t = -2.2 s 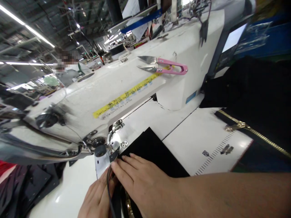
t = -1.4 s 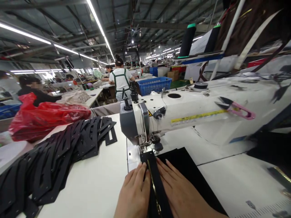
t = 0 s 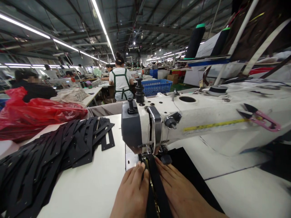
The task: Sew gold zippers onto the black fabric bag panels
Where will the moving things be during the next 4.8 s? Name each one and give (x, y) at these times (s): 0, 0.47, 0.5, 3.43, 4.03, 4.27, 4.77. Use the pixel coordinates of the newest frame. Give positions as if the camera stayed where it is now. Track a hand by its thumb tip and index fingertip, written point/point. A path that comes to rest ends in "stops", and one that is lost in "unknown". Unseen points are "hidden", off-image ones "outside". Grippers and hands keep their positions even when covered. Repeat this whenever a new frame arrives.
black fabric panel with gold zipper: (173, 176) (173, 179) (173, 179) (174, 174) (163, 176) stops
left hand: (144, 184)/(149, 172) (143, 182)/(150, 171) (142, 182)/(150, 171) (141, 178)/(151, 170) (140, 184)/(151, 174) (144, 184)/(151, 175) (145, 181)/(151, 174)

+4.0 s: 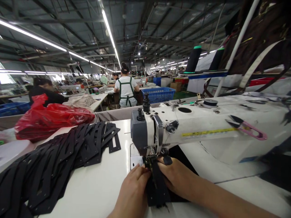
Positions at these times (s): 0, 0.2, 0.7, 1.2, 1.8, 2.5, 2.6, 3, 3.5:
black fabric panel with gold zipper: (166, 177) (164, 178) (164, 178) (166, 180) (173, 176) (173, 165) (172, 164) (173, 158) (171, 158)
left hand: (144, 183)/(155, 175) (148, 183)/(155, 176) (150, 180)/(155, 175) (148, 182)/(155, 175) (152, 198)/(158, 191) (150, 177)/(154, 175) (150, 176)/(154, 173) (145, 168)/(153, 166) (148, 171)/(151, 170)
right hand: (159, 174)/(152, 176) (159, 171)/(153, 176) (159, 167)/(156, 169) (160, 158)/(158, 163) (167, 211)/(156, 207) (162, 189)/(153, 190) (161, 186)/(152, 186) (159, 177)/(150, 177) (161, 175)/(152, 175)

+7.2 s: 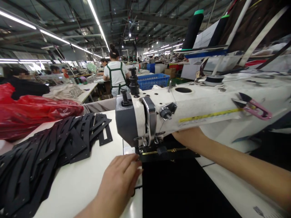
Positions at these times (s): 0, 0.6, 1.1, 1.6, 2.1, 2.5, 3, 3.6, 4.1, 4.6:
black fabric panel with gold zipper: (175, 179) (175, 176) (173, 175) (174, 167) (176, 165) (174, 164) (175, 164) (171, 175) (177, 202) (179, 205)
left hand: (142, 169)/(146, 167) (134, 157)/(139, 159) (137, 158)/(141, 160) (137, 164)/(143, 160) (139, 162)/(144, 158) (139, 158)/(142, 159) (138, 156)/(141, 158) (137, 175)/(143, 170) (149, 204)/(163, 198) (152, 171)/(156, 171)

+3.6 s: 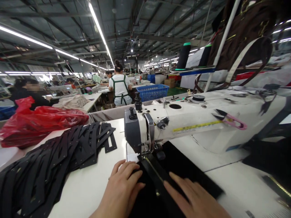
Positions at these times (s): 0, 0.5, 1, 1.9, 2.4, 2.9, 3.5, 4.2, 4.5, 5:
black fabric panel with gold zipper: (170, 179) (174, 196) (173, 195) (171, 190) (172, 187) (172, 188) (172, 184) (172, 185) (172, 185) (174, 186)
left hand: (141, 178)/(146, 173) (152, 202)/(163, 197) (153, 171)/(156, 171) (144, 204)/(157, 199) (144, 185)/(150, 181) (143, 185)/(149, 182) (142, 183)/(146, 173) (144, 183)/(151, 168) (145, 182)/(151, 169) (142, 179)/(149, 166)
right hand: (169, 204)/(163, 180) (182, 175)/(176, 183) (181, 172)/(171, 176) (165, 146)/(163, 148) (169, 142)/(165, 146) (173, 144)/(174, 152) (166, 155)/(163, 157) (158, 172)/(148, 163) stops

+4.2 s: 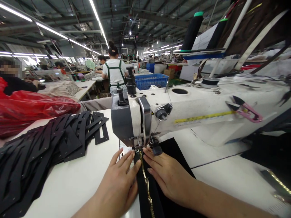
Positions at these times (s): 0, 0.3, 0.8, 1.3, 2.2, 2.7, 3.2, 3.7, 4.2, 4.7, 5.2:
black fabric panel with gold zipper: (166, 180) (166, 181) (168, 181) (167, 188) (171, 193) (166, 183) (161, 172) (155, 165) (154, 159) (154, 161) (158, 161)
left hand: (136, 178)/(144, 161) (136, 178)/(144, 163) (134, 174)/(142, 160) (137, 190)/(146, 180) (145, 207)/(149, 180) (149, 202)/(150, 184) (143, 186)/(144, 174) (139, 168)/(140, 160) (136, 160)/(138, 153) (137, 169)/(138, 162) (133, 172)/(142, 169)
right hand: (152, 168)/(141, 156) (151, 168)/(142, 157) (150, 167)/(141, 159) (159, 190)/(153, 190) outside (154, 192)/(144, 169) (152, 177)/(143, 159) (146, 162)/(138, 151) (143, 154)/(140, 155) (144, 145)/(143, 150) (149, 190)/(140, 177)

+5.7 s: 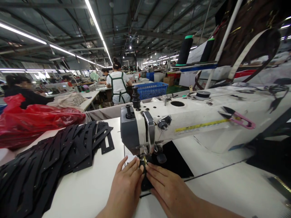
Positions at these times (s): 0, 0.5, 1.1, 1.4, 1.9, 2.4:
black fabric panel with gold zipper: (166, 163) (162, 162) (164, 159) (162, 154) (155, 155) (155, 155)
left hand: (140, 173)/(149, 169) (142, 181)/(146, 173) (143, 179)/(147, 174) (142, 171)/(145, 168) (141, 165)/(143, 169) (141, 164)/(142, 169)
right hand: (151, 186)/(143, 174) (151, 179)/(146, 168) (154, 174)/(146, 167) (154, 165)/(142, 163) (152, 160)/(143, 162) (150, 161)/(147, 167)

